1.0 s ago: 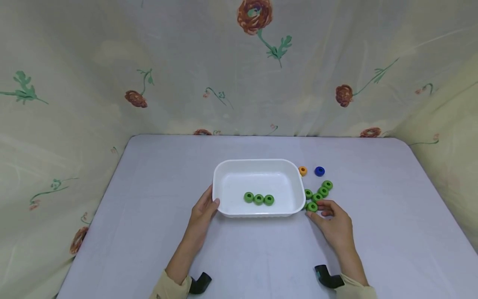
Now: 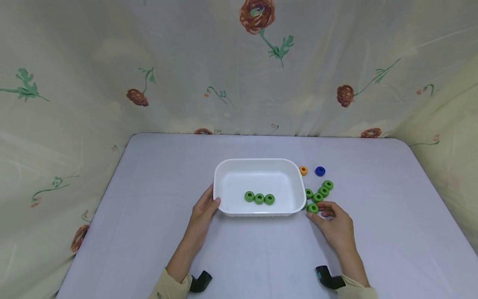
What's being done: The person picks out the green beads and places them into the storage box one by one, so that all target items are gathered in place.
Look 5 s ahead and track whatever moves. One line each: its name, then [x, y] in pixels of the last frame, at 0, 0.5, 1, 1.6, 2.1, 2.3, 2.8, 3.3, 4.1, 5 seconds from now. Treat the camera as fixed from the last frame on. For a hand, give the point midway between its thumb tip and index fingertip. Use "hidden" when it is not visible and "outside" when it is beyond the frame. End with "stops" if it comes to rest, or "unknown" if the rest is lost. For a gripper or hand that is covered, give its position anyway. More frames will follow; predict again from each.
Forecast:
green bead: [313, 208] [315, 209] [317, 209] [317, 209] [317, 206] [316, 203] [309, 196] [278, 194] [242, 192] [239, 194]
right hand: [313, 205] [316, 205] [317, 205] [317, 205] [317, 203] [317, 201] [309, 194] [281, 193] [246, 191] [242, 191]

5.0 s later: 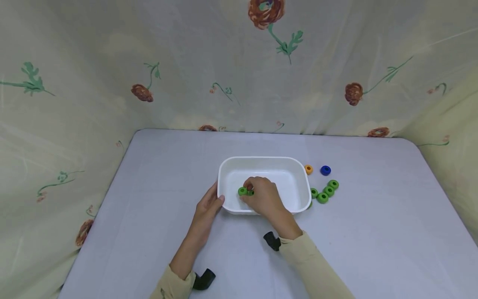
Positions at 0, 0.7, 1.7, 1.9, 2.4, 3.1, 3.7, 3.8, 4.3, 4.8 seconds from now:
right hand: [246, 190] [249, 190] [258, 182] [265, 180] [291, 185] [322, 187] [326, 192] [325, 192] [324, 194] [321, 194]

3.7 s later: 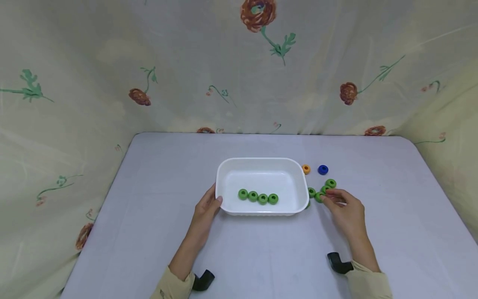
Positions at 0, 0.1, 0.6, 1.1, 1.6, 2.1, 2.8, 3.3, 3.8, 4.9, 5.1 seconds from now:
green bead: [320, 197] [319, 197] [320, 196] [319, 196] [318, 197] [319, 197] [320, 197] [321, 196] [323, 195] [304, 184] [299, 184]
right hand: [323, 191] [323, 192] [321, 194] [319, 193] [319, 193] [319, 194] [319, 195] [320, 194] [322, 193] [305, 182] [301, 182]

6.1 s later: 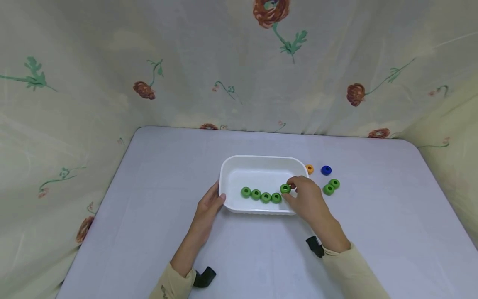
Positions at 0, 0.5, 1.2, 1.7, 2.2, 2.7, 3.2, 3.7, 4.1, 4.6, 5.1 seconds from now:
right hand: [288, 188] [289, 193] [288, 195] [287, 192] [310, 177] [317, 186] [317, 188] stops

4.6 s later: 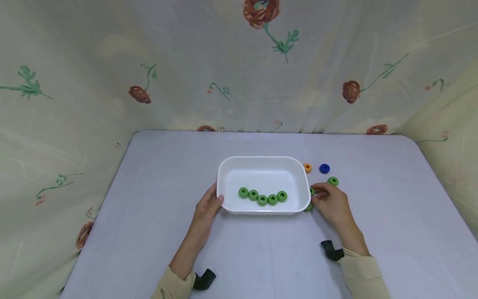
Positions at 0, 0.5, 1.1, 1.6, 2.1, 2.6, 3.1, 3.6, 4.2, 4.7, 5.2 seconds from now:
green bead: [311, 192] [312, 191] [312, 191] [312, 192] [312, 192] [314, 191] [314, 190] [316, 190] [317, 183] [297, 179] [280, 182]
right hand: [312, 189] [312, 189] [312, 189] [312, 189] [312, 189] [313, 189] [315, 189] [316, 187] [317, 181] [299, 179] [282, 182]

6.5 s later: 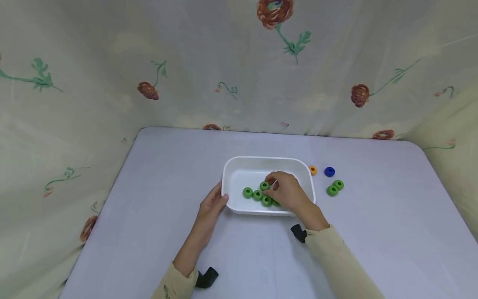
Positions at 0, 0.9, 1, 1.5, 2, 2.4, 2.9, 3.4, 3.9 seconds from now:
right hand: [268, 185] [267, 186] [267, 187] [270, 182] [289, 172] [309, 177] [317, 184] [315, 196] [313, 201]

